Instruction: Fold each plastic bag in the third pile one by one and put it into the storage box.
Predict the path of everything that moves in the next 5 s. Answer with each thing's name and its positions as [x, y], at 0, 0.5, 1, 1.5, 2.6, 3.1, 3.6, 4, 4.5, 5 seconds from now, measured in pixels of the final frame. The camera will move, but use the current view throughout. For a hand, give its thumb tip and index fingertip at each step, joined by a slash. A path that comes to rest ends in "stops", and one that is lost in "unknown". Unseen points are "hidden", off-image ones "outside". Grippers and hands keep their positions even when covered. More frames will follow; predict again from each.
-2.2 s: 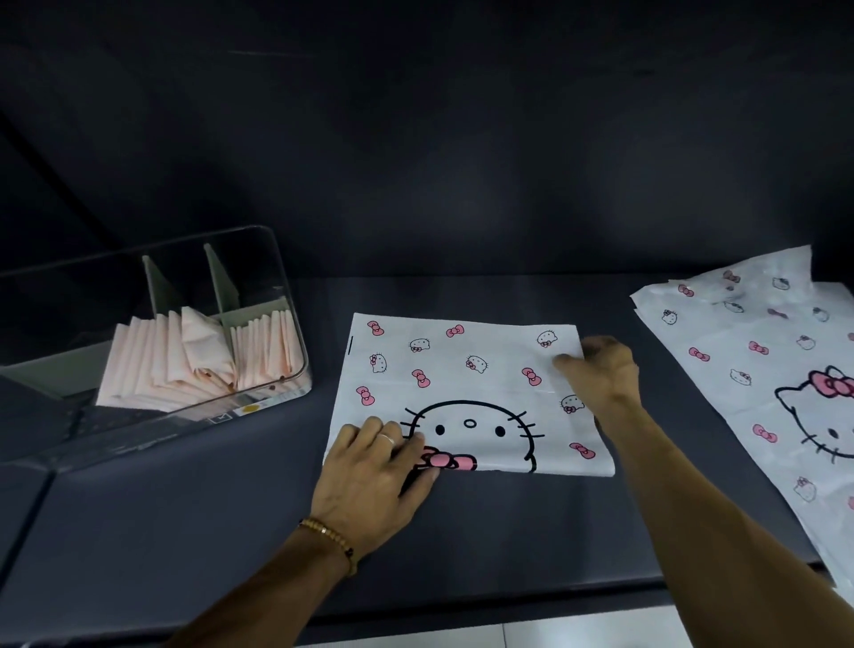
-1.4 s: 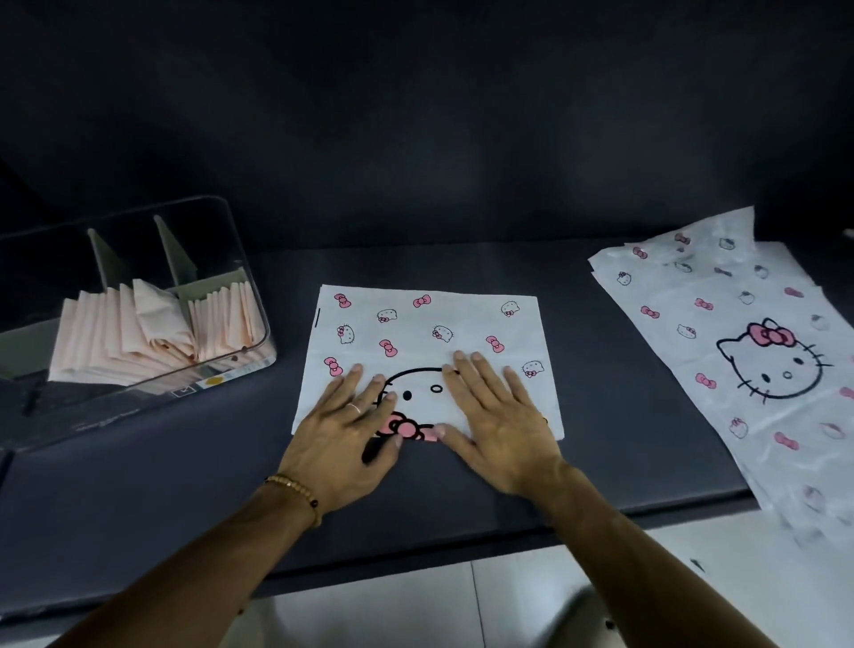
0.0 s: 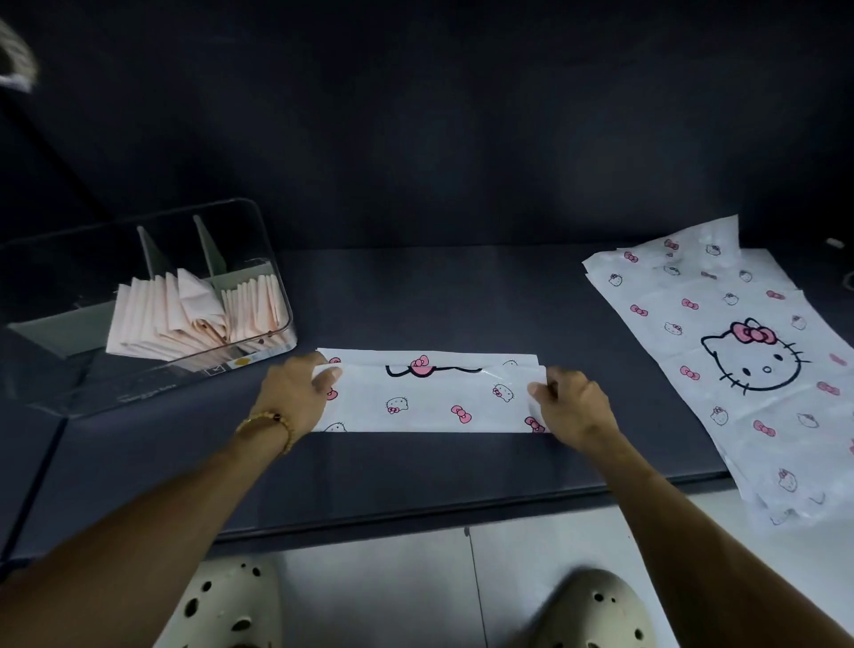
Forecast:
white Hello Kitty plastic bag: [431, 394] [430, 384] [429, 384] [427, 381] [439, 358] [434, 369] [431, 384] [429, 393] [419, 393] [416, 411]
left hand: [332, 364]/[328, 367] [335, 351]/[302, 358] [355, 396]/[356, 352] [363, 405]/[363, 351] [394, 426]/[403, 381] [418, 381]/[401, 407] [412, 396]/[414, 352] [412, 425]/[392, 405] [456, 402]/[462, 362] [397, 409]/[409, 363]
right hand: [535, 383]/[549, 398] [530, 364]/[543, 373] [534, 362]/[552, 364] [419, 395]/[415, 351] [444, 398]/[443, 411] [473, 379]/[477, 401] [463, 361]/[471, 364] [460, 419]/[482, 378] [461, 423]/[479, 377] [472, 432]/[450, 383]

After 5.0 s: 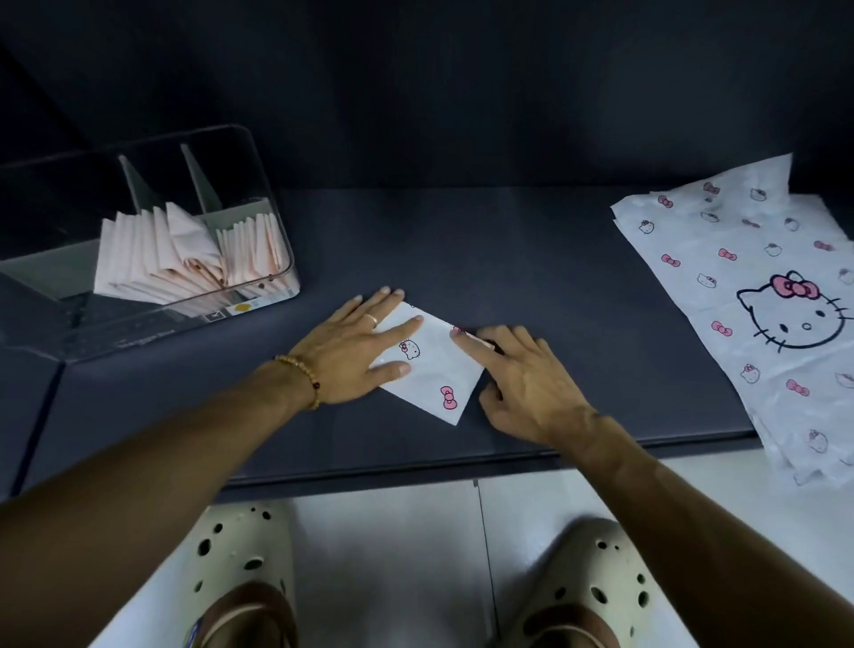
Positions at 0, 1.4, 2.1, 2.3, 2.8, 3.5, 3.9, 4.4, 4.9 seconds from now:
white Hello Kitty plastic bag: [427, 362] [420, 339] [426, 338] [407, 340] [411, 338] [140, 252] [131, 199] [145, 211] [162, 226]
left hand: [406, 360]/[419, 312] [412, 345]/[417, 305] [407, 336]/[414, 292] [366, 335]/[373, 292] [399, 320]/[391, 306] outside [86, 334]/[87, 295] [149, 316]/[132, 279] [122, 317]/[112, 293]
right hand: [485, 385]/[463, 335] [432, 328]/[446, 318] [442, 339]/[439, 297] [442, 339]/[439, 299] [436, 335]/[446, 289] [126, 233]/[112, 251] [107, 188]/[89, 196] [86, 230]/[105, 257] [283, 260]/[311, 238]

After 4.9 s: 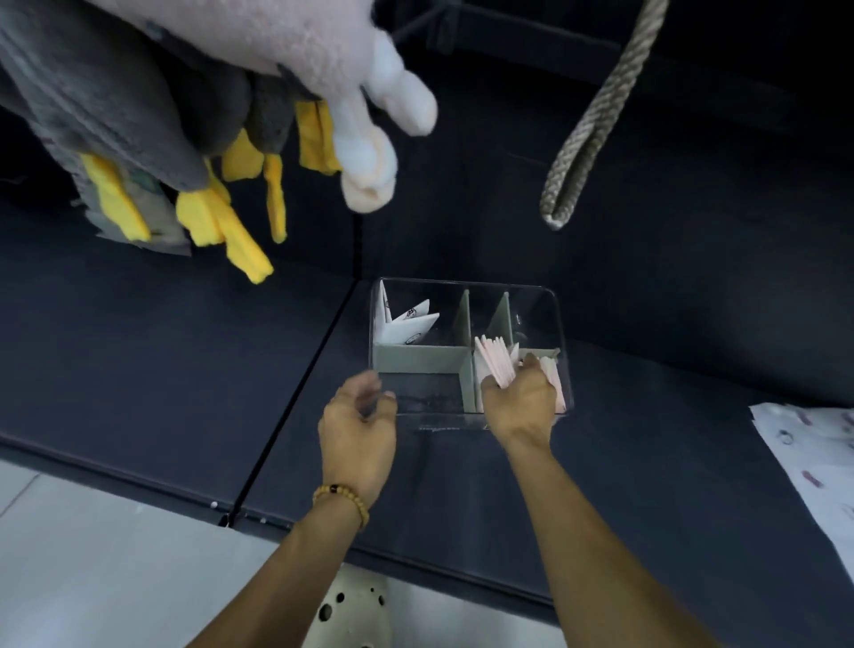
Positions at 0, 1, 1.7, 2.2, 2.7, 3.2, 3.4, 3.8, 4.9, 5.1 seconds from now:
white Hello Kitty plastic bag: [817, 468] outside outside [730, 544] [728, 541] [708, 527] [703, 525] [691, 518] [674, 511] [673, 513]
left hand: [386, 392]/[383, 372] outside [799, 573]/[777, 594] [620, 508]/[611, 533] [601, 484]/[603, 494] [578, 459]/[569, 481] [577, 471]/[566, 476] [666, 501]/[664, 460] [632, 504]/[601, 432] [633, 504]/[601, 434]
right hand: [492, 379]/[514, 367] outside outside [850, 620]/outside [835, 552]/[822, 571] [789, 586]/[804, 625] [783, 579]/[793, 620] [784, 575]/[811, 625] [697, 490]/[726, 463] [721, 493]/[768, 484]

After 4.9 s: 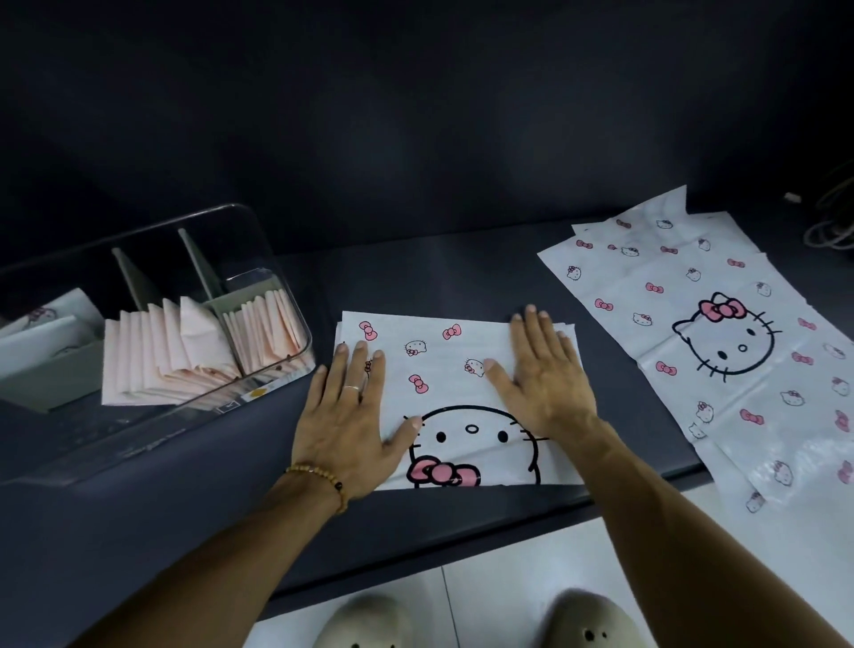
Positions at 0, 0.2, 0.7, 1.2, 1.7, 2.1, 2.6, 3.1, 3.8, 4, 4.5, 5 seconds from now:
white Hello Kitty plastic bag: [454, 401] [456, 402] [459, 403] [461, 401] [463, 413] [456, 426] [453, 426] [461, 429] [451, 433] [453, 429] [451, 412] [433, 405]
left hand: [415, 413]/[374, 346] [416, 413]/[375, 348] [414, 415]/[376, 348] [435, 460]/[415, 397] [366, 399]/[365, 394] [345, 398]/[327, 395] [330, 449]/[345, 395] [376, 467]/[370, 390] [376, 467]/[370, 389] [379, 468]/[373, 390] [376, 519]/[388, 445] [389, 459]/[391, 436]
right hand: [489, 360]/[519, 315] [514, 351]/[559, 319] [530, 441]/[549, 379] [529, 475]/[531, 449] [586, 431]/[610, 450] [575, 410]/[599, 438] [558, 393]/[578, 402] [376, 438]/[380, 386] [498, 427]/[511, 367] [533, 402]/[544, 358] [454, 466]/[454, 452] [457, 434]/[466, 467]

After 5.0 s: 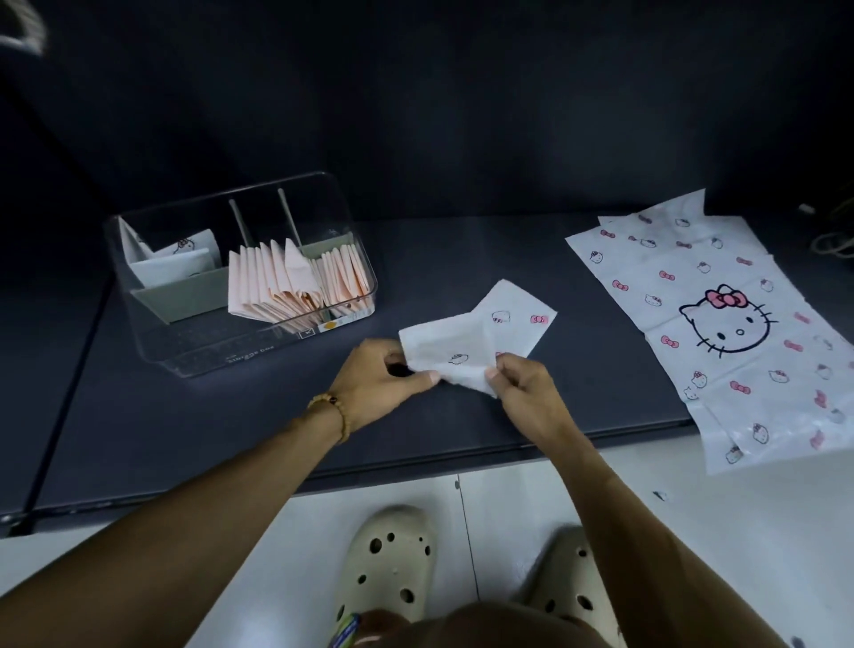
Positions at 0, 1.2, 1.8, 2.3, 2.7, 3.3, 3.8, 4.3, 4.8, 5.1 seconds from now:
white Hello Kitty plastic bag: [474, 341] [474, 379] [449, 380] [462, 384] [448, 410] [420, 401] [422, 380] [430, 380] [430, 377] [413, 379]
left hand: [438, 377]/[440, 360] [445, 384]/[440, 359] [483, 390]/[506, 360] [482, 393]/[464, 339] [456, 420]/[453, 345] [405, 450]/[406, 416] [395, 364]/[376, 374] [412, 392]/[413, 349] [428, 371]/[439, 339] [387, 377]/[397, 334]
right hand: [489, 370]/[496, 391] [520, 364]/[529, 349] [495, 409]/[511, 372] [497, 412]/[510, 373] [470, 466]/[462, 397] [444, 446]/[448, 414] [447, 371]/[460, 394] [445, 379]/[446, 350] [450, 386]/[448, 351] [449, 385]/[447, 352]

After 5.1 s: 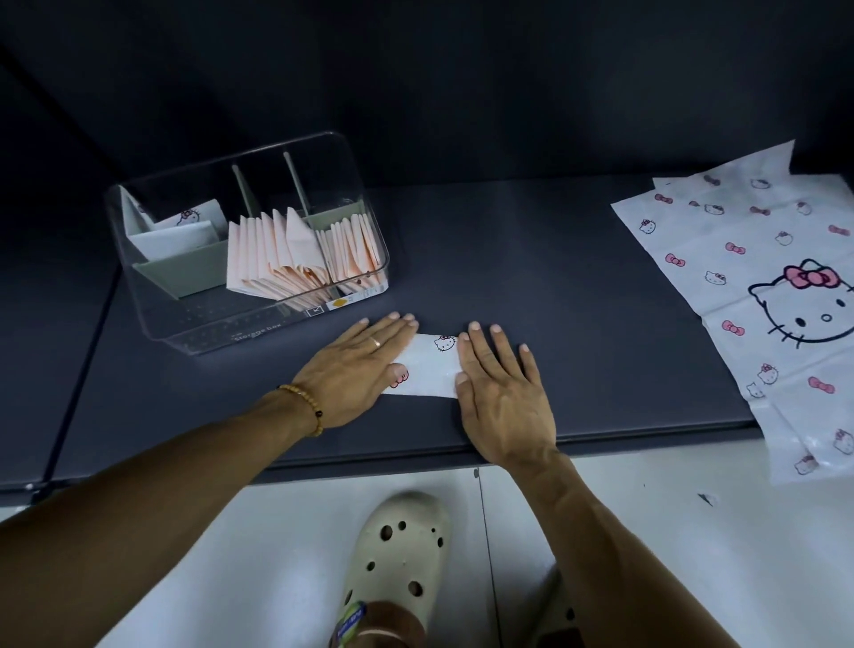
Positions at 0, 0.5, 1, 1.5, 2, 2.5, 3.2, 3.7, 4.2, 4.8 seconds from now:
white Hello Kitty plastic bag: [175, 230] [175, 230] [175, 230] [169, 224] [198, 237] [182, 216] [210, 236] stops
white Hello Kitty plastic bag: [426, 365] [424, 368] [332, 304] [230, 222] [245, 194] [216, 215] [260, 235] stops
white Hello Kitty plastic bag: [790, 305] [790, 305] [790, 305] [790, 305] [790, 305] [790, 305] [790, 305] [812, 305] [755, 303] [627, 312]
left hand: [399, 361]/[411, 313] [425, 356]/[414, 335] [314, 289]/[305, 290] [166, 235]/[151, 220] [196, 245]/[178, 253] [182, 236]/[186, 223] [321, 278]/[325, 254] [603, 318]/[607, 306] [668, 332]/[665, 349] [558, 327]/[516, 269]
right hand: [466, 372]/[466, 335] [464, 374]/[466, 335] [350, 279]/[342, 306] [239, 195]/[228, 214] [245, 170]/[254, 203] [197, 223]/[223, 255] [470, 211]/[455, 208] [783, 386]/[827, 357] [737, 336]/[731, 366] [706, 421]/[676, 403]

